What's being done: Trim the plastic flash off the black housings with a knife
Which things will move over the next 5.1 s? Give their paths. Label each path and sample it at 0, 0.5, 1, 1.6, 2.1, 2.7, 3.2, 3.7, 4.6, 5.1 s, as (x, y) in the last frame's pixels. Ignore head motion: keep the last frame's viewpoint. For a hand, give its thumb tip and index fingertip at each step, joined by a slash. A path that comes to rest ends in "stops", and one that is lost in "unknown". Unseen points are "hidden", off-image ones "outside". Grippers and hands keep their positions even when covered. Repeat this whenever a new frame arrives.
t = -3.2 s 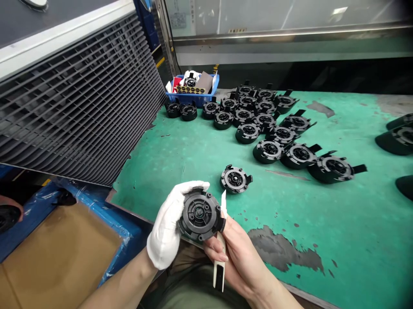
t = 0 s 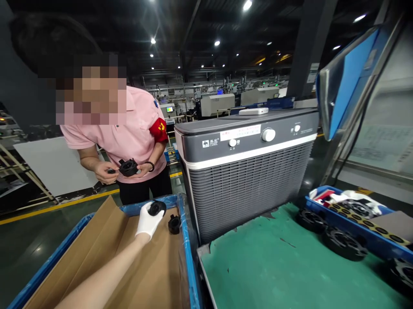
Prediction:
black round plastic housing: (156, 209) outside outside outside outside outside outside outside hidden hidden
left hand: (164, 208)/(157, 203) outside unknown

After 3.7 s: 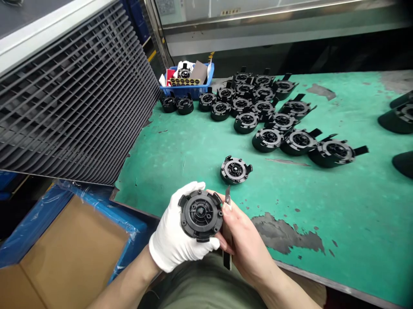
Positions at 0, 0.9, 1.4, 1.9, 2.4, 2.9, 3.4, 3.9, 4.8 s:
black round plastic housing: (201, 215) (226, 215) (226, 215) (226, 215) (225, 215) (226, 215) (226, 214) (249, 217) (250, 220)
utility knife: (227, 230) (254, 222) (252, 222) (252, 220) (251, 216) (253, 216) (263, 225) (271, 227) (286, 226)
left hand: (220, 242)/(194, 184) (238, 237)/(224, 195) (238, 235)/(224, 196) (238, 235)/(224, 196) (237, 236)/(225, 196) (239, 237)/(225, 197) (232, 239)/(224, 194) (242, 234)/(225, 215) (254, 238)/(254, 203)
right hand: (221, 202)/(206, 197) (260, 230)/(248, 212) (269, 232)/(247, 210) (268, 229)/(244, 207) (266, 224)/(245, 207) (268, 225)/(247, 210) (267, 236)/(256, 217) (271, 234)/(261, 211) (289, 232)/(278, 216)

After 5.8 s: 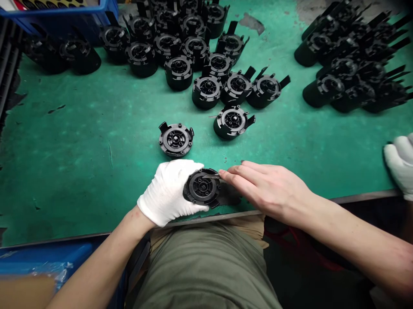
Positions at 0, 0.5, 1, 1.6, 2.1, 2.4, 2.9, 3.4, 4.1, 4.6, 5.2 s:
utility knife: (227, 179) (227, 179) (241, 191) (237, 201) (238, 201) (247, 204) (239, 193) (238, 188) (237, 186) (237, 184) (238, 183)
left hand: (211, 201)/(205, 171) (211, 201)/(206, 173) (214, 208)/(204, 169) (214, 215)/(203, 165) (212, 213)/(203, 170) (216, 216)/(186, 183) (217, 212)/(207, 169) (213, 200)/(208, 172) (212, 200)/(209, 172) (213, 203)/(208, 171) (217, 204)/(208, 171)
right hand: (238, 180)/(223, 176) (236, 179)/(223, 177) (243, 200)/(234, 186) (239, 208)/(232, 196) (241, 207)/(233, 195) (242, 213)/(238, 197) (236, 200)/(233, 187) (246, 193)/(233, 182) (248, 189)/(233, 181) (246, 187)/(234, 184) (245, 186)/(234, 183)

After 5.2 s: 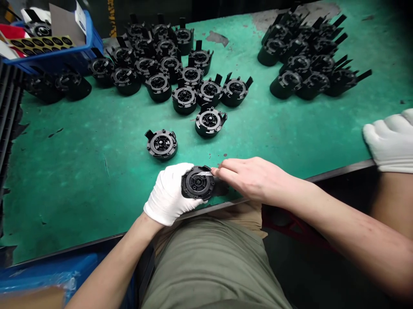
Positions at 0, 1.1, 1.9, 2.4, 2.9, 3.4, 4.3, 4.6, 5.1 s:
black round plastic housing: (198, 183) (198, 183) (196, 170) (196, 170) (217, 156) (220, 157) (216, 162) (220, 162) (220, 163)
utility knife: (222, 173) (224, 173) (220, 161) (221, 159) (248, 170) (251, 166) (245, 167) (262, 162) (251, 159)
left hand: (207, 196)/(194, 167) (205, 196)/(195, 167) (207, 188)/(194, 147) (209, 189)/(197, 148) (230, 169)/(214, 136) (231, 168)/(219, 134) (229, 174)/(214, 142) (221, 181)/(225, 140) (216, 180)/(227, 140)
right hand: (228, 175)/(218, 174) (225, 175)/(217, 173) (222, 164)/(217, 160) (220, 161)/(216, 160) (248, 176)/(242, 165) (251, 168)/(241, 161) (248, 170)/(239, 165) (260, 168)/(253, 160) (247, 161)/(243, 159)

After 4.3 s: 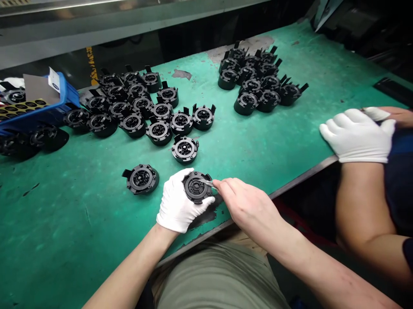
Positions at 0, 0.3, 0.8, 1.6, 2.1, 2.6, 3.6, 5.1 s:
black round plastic housing: (197, 188) (200, 188) (201, 189) (201, 188) (200, 188) (204, 195) (204, 193) (202, 196)
utility knife: (222, 190) (236, 183) (227, 179) (230, 174) (230, 173) (230, 199) (230, 196) (221, 191)
left hand: (212, 197)/(191, 169) (205, 207)/(200, 165) (201, 206)/(202, 165) (202, 205)/(202, 165) (200, 204)/(202, 166) (217, 215)/(196, 179) (209, 206)/(198, 176) (188, 195)/(207, 182)
right hand: (225, 192)/(217, 188) (235, 189)/(228, 182) (223, 182)/(221, 180) (224, 178)/(218, 179) (224, 176)/(217, 177) (230, 205)/(226, 195) (235, 200)/(227, 193) (220, 192)/(227, 196)

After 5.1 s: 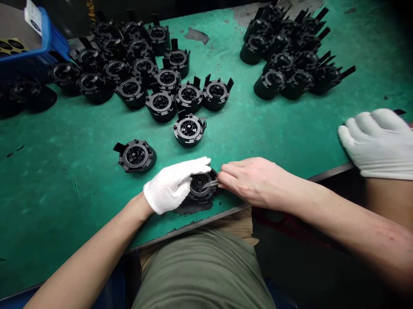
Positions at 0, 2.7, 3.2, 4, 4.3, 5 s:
black round plastic housing: (202, 184) hidden hidden (157, 156) (170, 166) (178, 174)
utility knife: (223, 180) (230, 155) (231, 162) (218, 171) (219, 175) (230, 179)
right hand: (222, 181)/(230, 186) (233, 162)/(238, 159) (236, 163)/(235, 163) (216, 174)/(212, 168) (217, 178)/(209, 168) (206, 207)/(207, 162)

